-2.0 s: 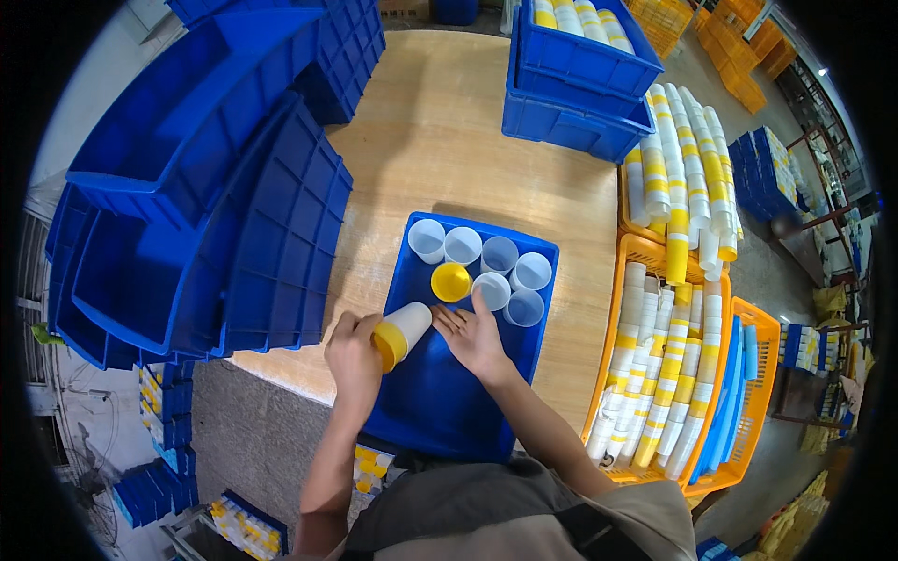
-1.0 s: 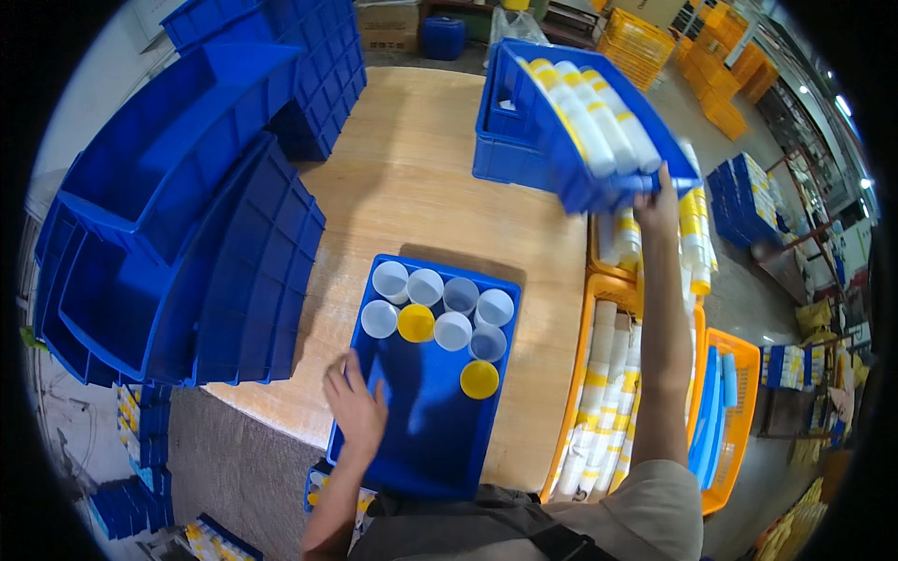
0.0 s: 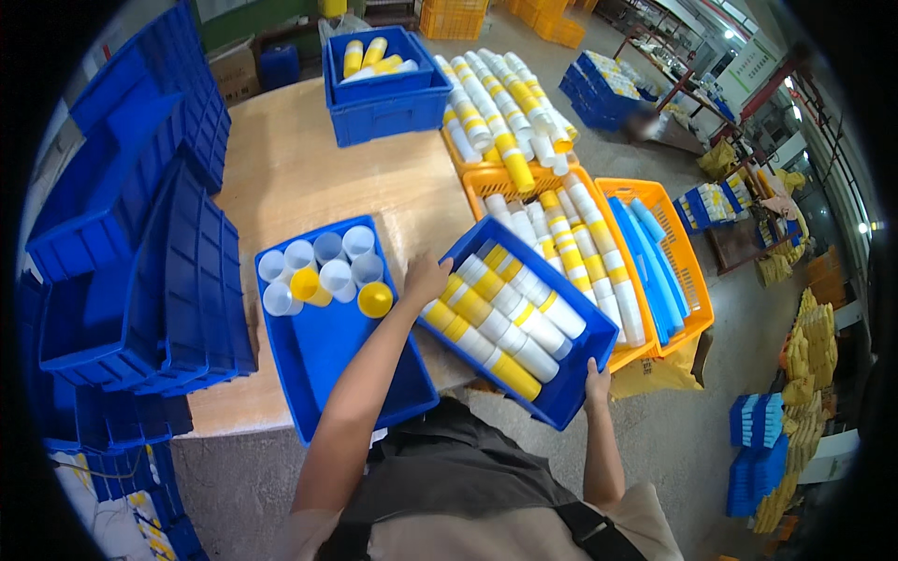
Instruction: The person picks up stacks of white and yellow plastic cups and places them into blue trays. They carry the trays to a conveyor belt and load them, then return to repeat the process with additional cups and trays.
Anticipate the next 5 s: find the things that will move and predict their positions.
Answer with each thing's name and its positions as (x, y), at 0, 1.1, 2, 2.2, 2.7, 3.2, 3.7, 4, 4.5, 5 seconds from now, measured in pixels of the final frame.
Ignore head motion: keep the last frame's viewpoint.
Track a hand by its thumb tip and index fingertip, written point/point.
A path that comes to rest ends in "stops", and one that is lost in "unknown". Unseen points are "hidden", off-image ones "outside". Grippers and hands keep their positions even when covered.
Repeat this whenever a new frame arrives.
blue plastic tray: (512, 320) (473, 283) (455, 264) stops
pair of white and yellow cup stacks: (494, 337) (442, 276) (421, 281) (430, 260) (397, 175) (395, 172) (399, 165) stops
pair of white and yellow cup stacks: (525, 300) (493, 261) (475, 263) (489, 238) (455, 160) (453, 157) (455, 149) stops
clear and white cup pair: hidden hidden hidden hidden hidden (389, 132) (415, 216) (404, 232) (414, 205) (414, 205)
yellow and clear cup pair: hidden hidden hidden hidden hidden (458, 125) (487, 188) (455, 211) (461, 195) (461, 195)
left hand: (450, 264)/(436, 255) (513, 372)/(520, 377) (466, 366)/(449, 346) (451, 310)/(444, 282) (390, 159)/(391, 151) (400, 161)/(400, 145) (411, 232)/(415, 226) (414, 259)/(411, 233) (391, 174)/(391, 167) (386, 155)/(388, 146)
right hand: (594, 359)/(592, 360) (428, 204)/(427, 196) (492, 353)/(490, 327) (509, 300)/(503, 271) (462, 151)/(454, 140) (465, 146)/(458, 136) (500, 203)/(495, 188) (464, 231)/(452, 211) (453, 161)/(456, 154) (455, 143)/(455, 128)

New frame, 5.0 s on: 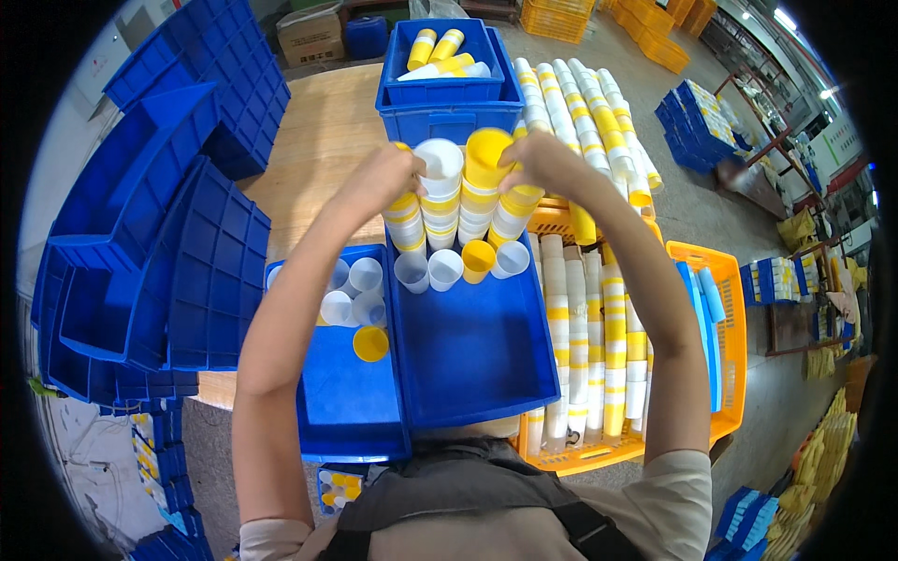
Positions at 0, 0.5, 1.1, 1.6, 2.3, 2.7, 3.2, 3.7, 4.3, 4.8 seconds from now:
yellow and white cup pair: (424, 164) (436, 304) (440, 285) stops
yellow cup pair: (502, 154) (502, 292) (503, 280) stops
yellow and clear cup pair: hidden (418, 192) (417, 187) (421, 161) (439, 332) stops
white and clear cup pair: hidden (503, 183) (498, 176) (506, 156) (495, 311) stops
clear and yellow cup pair: hidden hidden hidden hidden (422, 187) (421, 182) (422, 178) (421, 174) (436, 375) (447, 370)
yellow cup pair: hidden hidden hidden hidden (504, 182) (498, 178) (499, 177) (499, 182) (516, 358) (510, 346)
left hand: (417, 188)/(423, 176) (433, 333)/(441, 322) (420, 213)/(429, 202) (418, 188)/(422, 178) (435, 280)/(445, 249) (427, 205)/(426, 199) (430, 197)/(430, 188) (432, 196)/(427, 183) (432, 394)/(437, 391) (438, 384)/(446, 367)
right hand: (503, 187)/(509, 165) (501, 322)/(500, 304) (492, 205)/(501, 194) (508, 178)/(508, 164) (505, 284)/(500, 249) (494, 203)/(500, 193) (494, 206)/(506, 196) (497, 209)/(504, 200) (540, 366)/(533, 356) (511, 373)/(506, 346)

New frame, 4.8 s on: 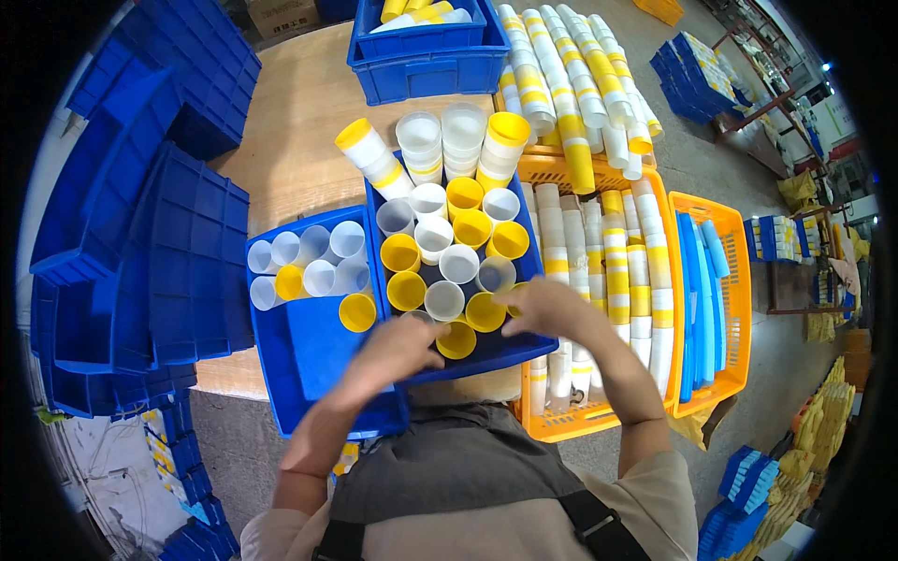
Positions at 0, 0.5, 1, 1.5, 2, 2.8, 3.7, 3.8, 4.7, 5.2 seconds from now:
yellow and clear cup pair: (387, 133) (393, 128) (396, 129) (395, 130) (401, 127) (378, 109) (442, 353) (437, 350) (415, 385) (412, 357)
clear and yellow cup pair: (485, 125) (483, 125) (477, 124) (477, 118) (480, 115) (527, 83) (515, 319) (510, 319) (509, 310) hidden
left hand: (430, 351)/(437, 331) (387, 167)/(409, 113) (397, 156)/(399, 149) (406, 150)/(405, 140) (404, 146)/(404, 143) (379, 134)/(385, 127) (417, 368)/(435, 357) (417, 369)/(434, 355) (412, 404)/(425, 390) (406, 372)/(420, 360)
right hand: (507, 335)/(500, 305) (488, 145)/(482, 137) (478, 143)/(479, 144) (481, 139)/(485, 138) (483, 138)/(489, 134) (543, 103)/(546, 89) (529, 334)/(511, 322) (515, 336)/(506, 325) (447, 303)/(445, 295) (466, 294)/(464, 290)

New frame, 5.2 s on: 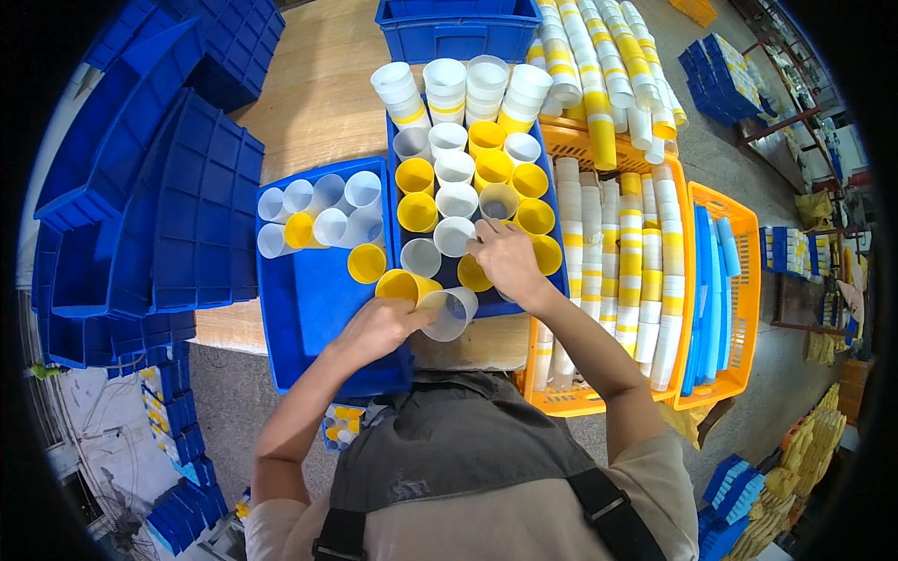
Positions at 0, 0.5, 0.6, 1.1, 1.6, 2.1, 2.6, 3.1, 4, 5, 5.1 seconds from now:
blue plastic tray: (474, 208) (476, 194) (476, 191) (474, 192) (474, 192) (474, 192) (470, 200) (470, 236) (477, 230) stops
long white and yellow cup stack: hidden hidden hidden hidden hidden hidden hidden hidden (580, 254) (259, 443) (253, 442)
yellow and clear cup pair: (427, 303) (431, 280) (433, 274) (432, 281) (416, 274) hidden hidden hidden hidden hidden hidden
left hand: (414, 327)/(430, 317) (424, 305)/(439, 297) (426, 297)/(441, 286) (421, 305)/(438, 296) (415, 301)/(423, 292) (454, 294)/(445, 238) (510, 296)/(518, 268) (489, 339)/(502, 320) (394, 274)/(368, 248) (249, 348)/(285, 354) (241, 354)/(275, 359)
right hand: (482, 255)/(481, 251) (472, 230)/(475, 230) (472, 228)/(475, 227) (480, 233)/(477, 222) (481, 257)/(477, 234) (542, 222)/(585, 171) (529, 277)/(545, 224) (564, 292)/(581, 267) (564, 379)/(578, 359) (287, 284)/(279, 303) (283, 299)/(271, 312)

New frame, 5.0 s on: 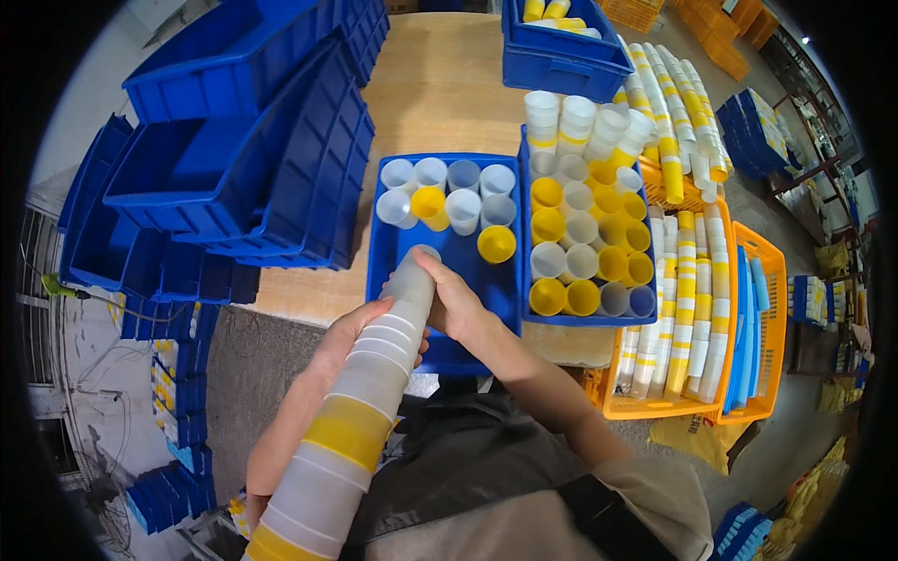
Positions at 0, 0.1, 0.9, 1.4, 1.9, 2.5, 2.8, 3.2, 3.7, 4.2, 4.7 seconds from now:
long white and yellow cup stack: (351, 414) (341, 413) (312, 417) (325, 413) (316, 433) (308, 433) (308, 445) (313, 438) (302, 446) (298, 447) (328, 450)
left hand: (389, 293)/(416, 312) (372, 300)/(402, 316) (355, 310)/(378, 331) (383, 313)/(404, 343) (390, 347)/(392, 348) (342, 355)/(369, 376) (328, 372)/(358, 383) (345, 374)/(373, 392) (344, 388)/(357, 384) (307, 414)/(334, 381) (361, 421)/(379, 386)
right hand: (422, 247)/(396, 269) (417, 259)/(387, 276) (392, 284)/(372, 299) (428, 284)/(409, 294) (434, 282)/(411, 291) (407, 311)/(382, 324) (402, 334)/(380, 340) (411, 348)/(390, 350) (380, 346)/(366, 349) (424, 311)/(405, 304) (402, 400)/(380, 381)

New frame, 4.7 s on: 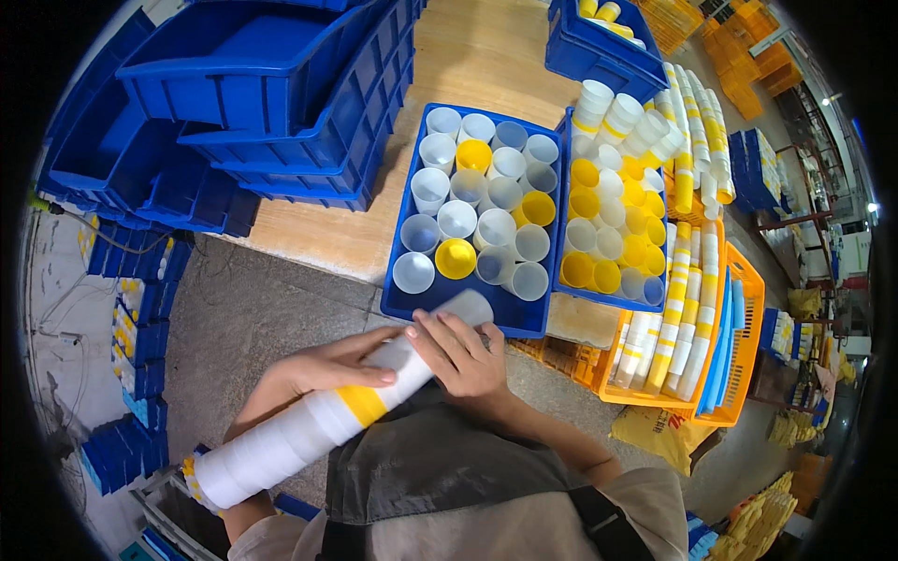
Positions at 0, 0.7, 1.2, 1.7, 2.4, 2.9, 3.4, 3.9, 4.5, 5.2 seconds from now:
blue plastic tray: (474, 219) (474, 219) (474, 219) (474, 219) (474, 219) (450, 308) (366, 411) (353, 423) (377, 366) (377, 366)
long white and yellow cup stack: (344, 407) (310, 397) (330, 410) (331, 422) (547, 269) (665, 272) hidden hidden hidden hidden
yellow plastic cup: (536, 209) (536, 209) (536, 209) (536, 209) (522, 247) (514, 269) (370, 363) (362, 398) hidden hidden
left hand: (397, 372)/(407, 335) (360, 338)/(362, 337) (334, 364)/(376, 360) (341, 382)/(373, 379) (469, 339)/(475, 329) (417, 379)/(409, 381) (405, 452)/(405, 449) (385, 434)/(386, 444) (453, 197)/(442, 179) outside
right hand: (433, 353)/(417, 328) (475, 309)/(513, 262) (468, 298)/(477, 254) (436, 290)/(425, 257) (545, 338)/(561, 293) (649, 301)/(666, 281) (501, 379)/(484, 369) (498, 387)/(486, 377) (646, 147)/(648, 133) (619, 161)/(618, 151)

